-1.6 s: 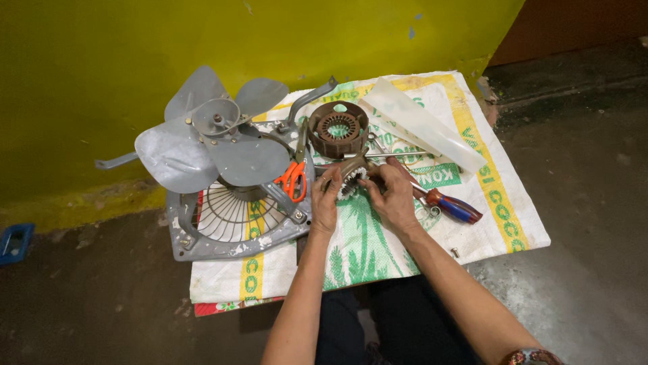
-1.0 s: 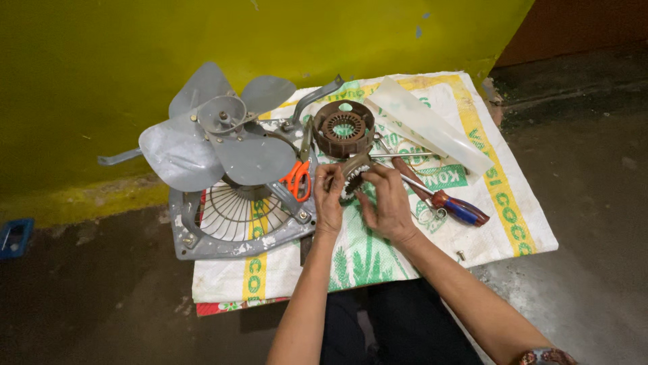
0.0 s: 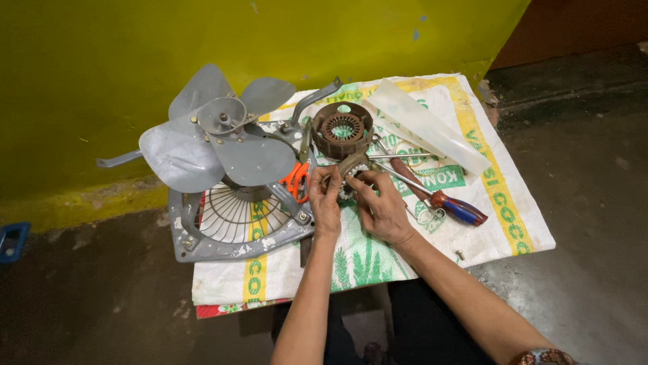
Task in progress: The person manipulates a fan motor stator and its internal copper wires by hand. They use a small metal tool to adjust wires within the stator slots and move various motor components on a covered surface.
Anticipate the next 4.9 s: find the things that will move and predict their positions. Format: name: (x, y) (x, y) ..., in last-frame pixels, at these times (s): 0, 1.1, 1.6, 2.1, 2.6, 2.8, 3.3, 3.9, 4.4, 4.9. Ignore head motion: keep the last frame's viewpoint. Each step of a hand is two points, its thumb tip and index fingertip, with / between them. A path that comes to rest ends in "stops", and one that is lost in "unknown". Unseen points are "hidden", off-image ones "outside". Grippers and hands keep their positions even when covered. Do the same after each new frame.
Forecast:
right hand: (361, 199)/(350, 176) (364, 204)/(347, 179) (369, 208)/(346, 180) (370, 207)/(350, 190) (363, 207)/(348, 189) (359, 208)/(348, 190) (355, 204)/(346, 190) (379, 181)/(372, 172) (374, 183)/(374, 174) (369, 185)/(374, 175)

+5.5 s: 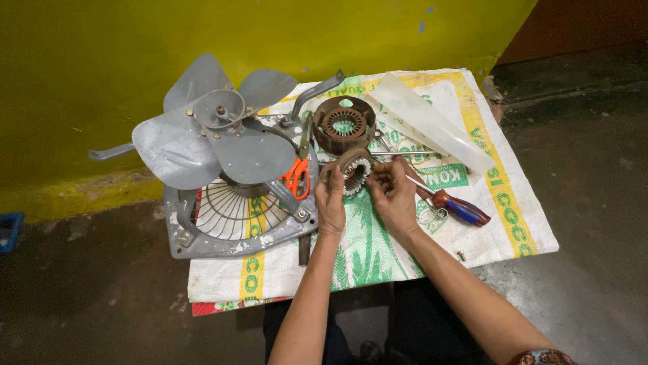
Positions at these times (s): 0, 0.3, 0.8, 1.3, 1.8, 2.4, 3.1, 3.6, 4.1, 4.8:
right hand: (370, 180)/(376, 172) (369, 181)/(376, 181) (371, 182)/(375, 187) (376, 173)/(378, 174) (371, 176)/(374, 176) (375, 174)/(375, 174) (368, 178)/(371, 177) (363, 179)/(370, 176) (367, 175)/(373, 177) (374, 170)/(376, 170)

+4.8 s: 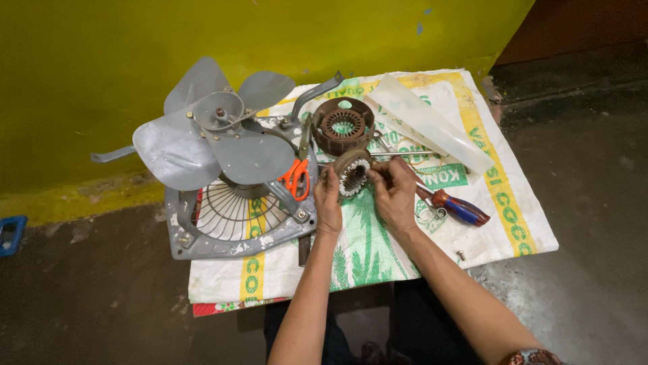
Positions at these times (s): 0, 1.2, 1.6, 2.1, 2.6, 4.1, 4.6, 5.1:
left hand: (331, 171)/(345, 166) (337, 128)/(359, 153) (369, 139)/(361, 157) (328, 152)/(348, 160) (315, 152)/(337, 158) (340, 164)/(344, 175) stops
right hand: (373, 171)/(375, 170) (346, 205)/(351, 191) (357, 197)/(356, 185) (362, 198)/(364, 187) (357, 192)/(363, 186) (363, 188)/(369, 185) stops

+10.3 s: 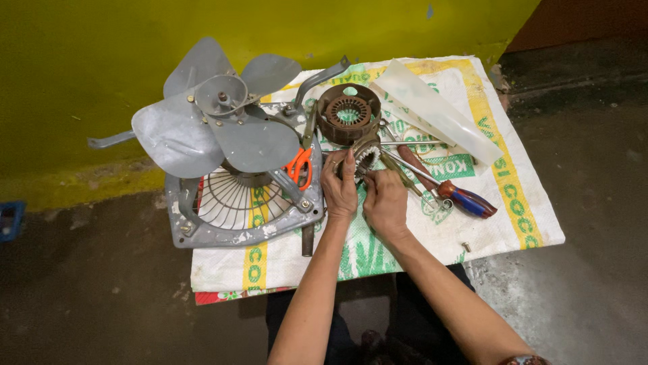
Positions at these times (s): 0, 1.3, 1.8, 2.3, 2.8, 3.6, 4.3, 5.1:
left hand: (350, 153)/(353, 155) (347, 153)/(352, 156) (348, 154)/(352, 154) (345, 153)/(344, 150) (334, 153)/(311, 132) (362, 180)/(361, 165) (364, 176)/(366, 182) (366, 184)/(363, 184)
right hand: (370, 181)/(369, 178) (374, 206)/(367, 170) (377, 200)/(362, 167) (383, 193)/(371, 160) (374, 193)/(367, 164) (372, 182)/(364, 174) (369, 185)/(371, 182) (370, 184)/(367, 181)

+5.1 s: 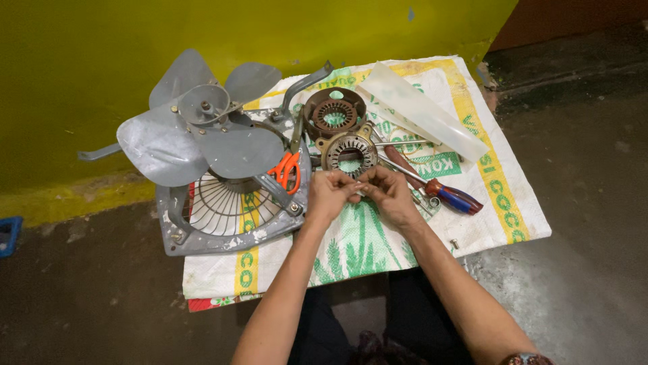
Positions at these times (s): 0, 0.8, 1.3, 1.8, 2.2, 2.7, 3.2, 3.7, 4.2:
left hand: (357, 186)/(354, 187) (357, 185)/(356, 184) (362, 190)/(355, 190) (360, 188)/(355, 191) (354, 190)/(349, 189) (356, 198)/(348, 193) (365, 197)/(360, 193) (362, 180)/(361, 186) (352, 189)/(350, 189)

